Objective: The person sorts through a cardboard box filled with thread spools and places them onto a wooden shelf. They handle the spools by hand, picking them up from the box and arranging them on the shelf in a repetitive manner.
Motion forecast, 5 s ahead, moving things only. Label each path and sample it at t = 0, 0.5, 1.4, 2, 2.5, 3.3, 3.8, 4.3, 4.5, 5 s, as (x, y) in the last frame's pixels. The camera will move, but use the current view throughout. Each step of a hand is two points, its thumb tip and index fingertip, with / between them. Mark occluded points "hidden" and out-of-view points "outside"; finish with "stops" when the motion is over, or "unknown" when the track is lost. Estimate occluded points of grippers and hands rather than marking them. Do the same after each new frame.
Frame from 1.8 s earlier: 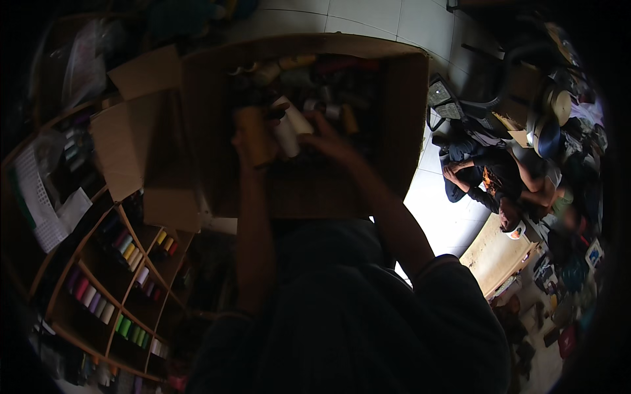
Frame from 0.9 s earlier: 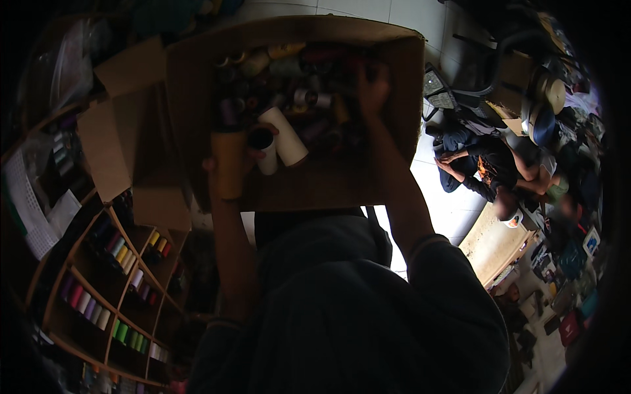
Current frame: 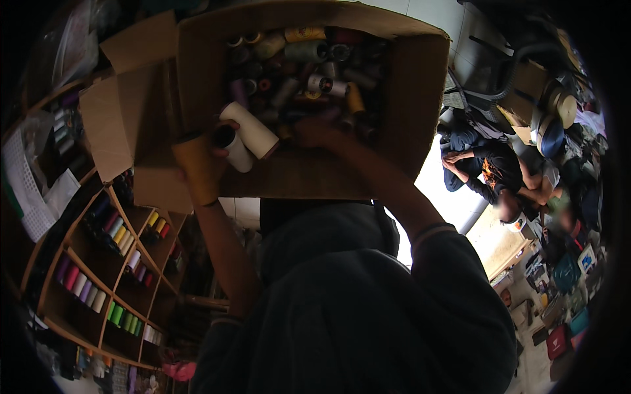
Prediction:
mustard yellow thread spool: (196, 168) (183, 181) (189, 275) (203, 312) (204, 329) (183, 318) (180, 317) stops
white thread spool: (234, 148) (217, 156) (200, 257) (199, 303) (196, 321) (174, 310) stops
cream thread spool: (249, 130) (233, 136) (203, 242) (192, 297) (188, 315) (166, 305) stops
navy blue thread spool: hidden hidden (231, 190) (183, 295) (162, 293) (151, 279) stops
bright red thread spool: hidden hidden (272, 206) (197, 297) (164, 290) hidden hidden (156, 275) (152, 271) (144, 275)
left hand: (172, 179)/(221, 153) (157, 194)/(207, 166) (180, 289)/(205, 255) (202, 319)/(201, 300) (208, 335)/(202, 323) (187, 323)/(179, 312) (183, 320)/(176, 313) (179, 316)/(176, 309) stops
right hand: (295, 145)/(295, 135) (283, 141)/(277, 127) (255, 198)/(228, 170) (182, 283)/(179, 269) (163, 285)/(157, 277) (154, 274)/(146, 270) (155, 269)/(147, 267) (152, 270)/(142, 264) (141, 262)/(142, 256) (141, 266)/(136, 264)

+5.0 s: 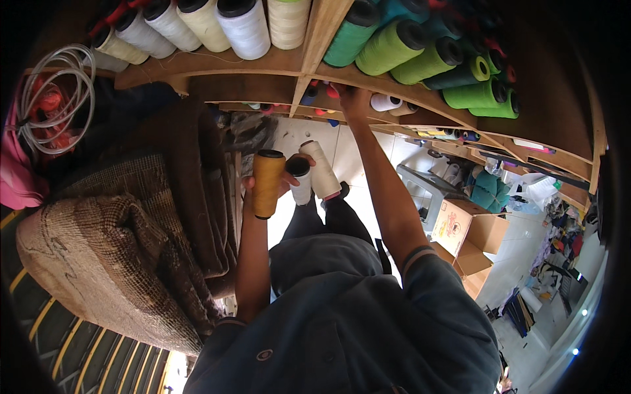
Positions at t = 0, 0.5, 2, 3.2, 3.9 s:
mustard yellow thread spool: (267, 183) (268, 189) (277, 181) (296, 174) (306, 130)
white thread spool: (300, 178) (299, 185) (309, 182) (334, 166) (344, 149)
cream thread spool: (320, 169) (318, 175) (330, 171) (354, 145) (333, 130)
left hand: (245, 182)/(296, 186) (248, 187)/(297, 192) (256, 179)/(305, 168) (277, 181)/(323, 173) (308, 127)/(318, 120)
right hand: (335, 80)/(346, 75) (318, 88)/(328, 75) (327, 171)/(335, 141) (371, 146)/(338, 145) (349, 106)/(339, 117)

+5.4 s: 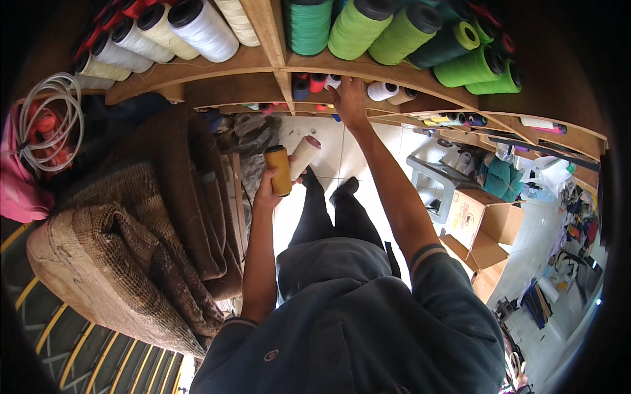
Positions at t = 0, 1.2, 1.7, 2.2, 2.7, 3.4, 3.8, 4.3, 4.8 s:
mustard yellow thread spool: (278, 169) (324, 135) (332, 120) (340, 106) (347, 93) (347, 88) (346, 82) stops
cream thread spool: (303, 157) (364, 93) (358, 89) (360, 91) (366, 86) stops
left hand: (275, 168)/(291, 157) (332, 140)/(322, 137) (346, 101)/(342, 84) (351, 94)/(359, 79) (341, 96)/(350, 76) (342, 96)/(351, 76) (331, 127)/(342, 110) (322, 110)/(325, 99) (350, 130)/(350, 119)
right hand: (331, 86)/(340, 68) (366, 103)/(374, 86) (365, 98)/(364, 85) (366, 97)/(367, 83) (350, 118)/(354, 101) (345, 120)/(353, 99) (356, 149)/(363, 131) (365, 176)/(373, 162) (381, 197)/(388, 187)

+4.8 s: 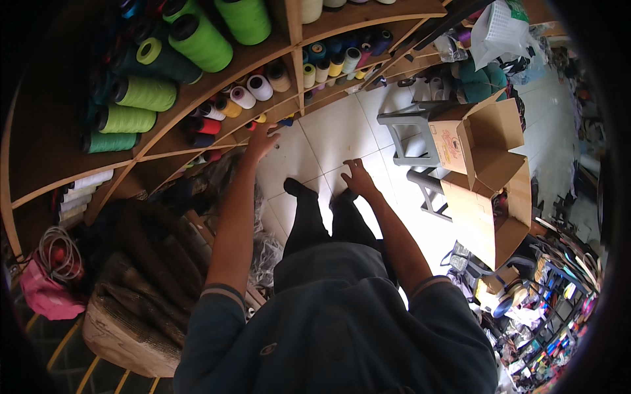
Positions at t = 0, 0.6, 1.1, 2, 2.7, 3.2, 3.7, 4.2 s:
left hand: (276, 135)/(273, 126) (269, 121)/(268, 120) (282, 118)/(286, 117) (212, 119)/(209, 115) (203, 86)/(200, 80) (261, 131)/(261, 132) (387, 173)/(387, 174) (462, 201)/(462, 201)
right hand: (343, 176)/(346, 163) (367, 189)/(369, 177) (325, 165)/(323, 154) (240, 91)/(236, 84) (266, 73)/(266, 60) (333, 115)/(333, 112) (465, 196)/(470, 189) (472, 242)/(488, 235)

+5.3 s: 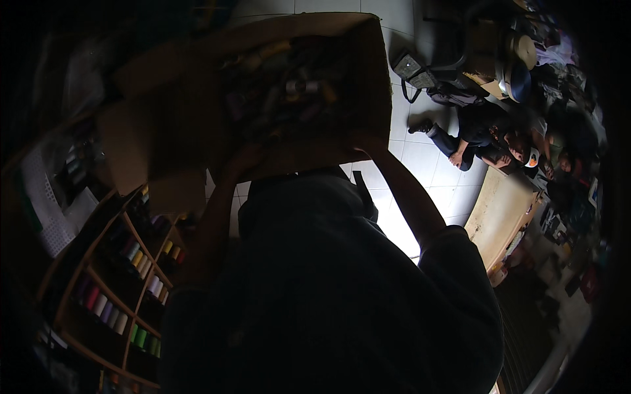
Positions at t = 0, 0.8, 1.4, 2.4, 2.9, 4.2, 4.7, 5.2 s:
grey thread spool: hidden hidden hidden (290, 103) (280, 110) (249, 162) (221, 261) (218, 296)
light purple thread spool: (235, 106) (235, 106) (235, 106) (235, 106) (235, 106) (240, 145) (209, 250) (211, 282)
maroon thread spool: hidden hidden hidden hidden hidden (281, 112) (213, 256) (212, 300)
left hand: (267, 150)/(269, 140) (282, 135)/(281, 135) (289, 127)/(289, 125) (299, 111)/(284, 97) (289, 119)/(273, 109) (251, 158)/(252, 143) (215, 264)/(219, 251) (217, 283)/(212, 281)
right hand: (344, 138)/(340, 131) (322, 89)/(322, 84) (322, 85)/(324, 78) (305, 57)/(307, 37) (304, 61)/(309, 52) (259, 97)/(252, 105) (194, 257)/(195, 255) (211, 307)/(210, 303)

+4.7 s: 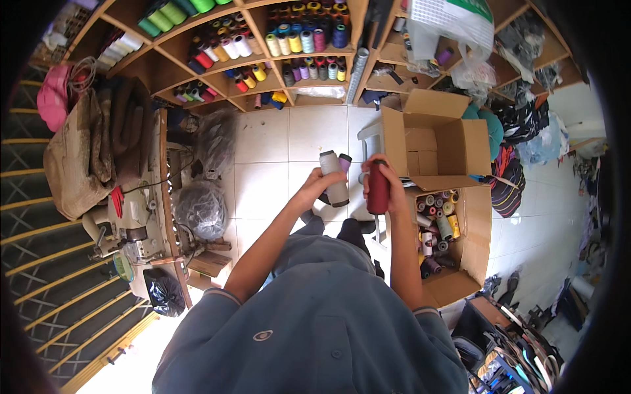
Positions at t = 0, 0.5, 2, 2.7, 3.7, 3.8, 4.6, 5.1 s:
grey thread spool: (333, 178) (265, 155) (220, 65) (226, 58) (240, 66) stops
light purple thread spool: (343, 164) (264, 140) (219, 69) stops
maroon thread spool: (378, 187) (286, 155) (230, 75) (227, 74) (246, 91) (246, 92) (250, 82) (242, 57)
left hand: (340, 174)/(341, 176) (282, 157)/(270, 144) (217, 69)/(212, 60) (220, 78)/(219, 72) (237, 76)/(241, 73) (236, 75)/(241, 72) (237, 66)/(239, 66) (238, 70)/(240, 73)
right hand: (382, 167)/(372, 162) (269, 149)/(264, 143) (216, 70)/(222, 62) (226, 79)/(219, 60) (238, 92)/(241, 73) (238, 92)/(241, 73) (249, 66)/(257, 67) (239, 60)/(248, 49)

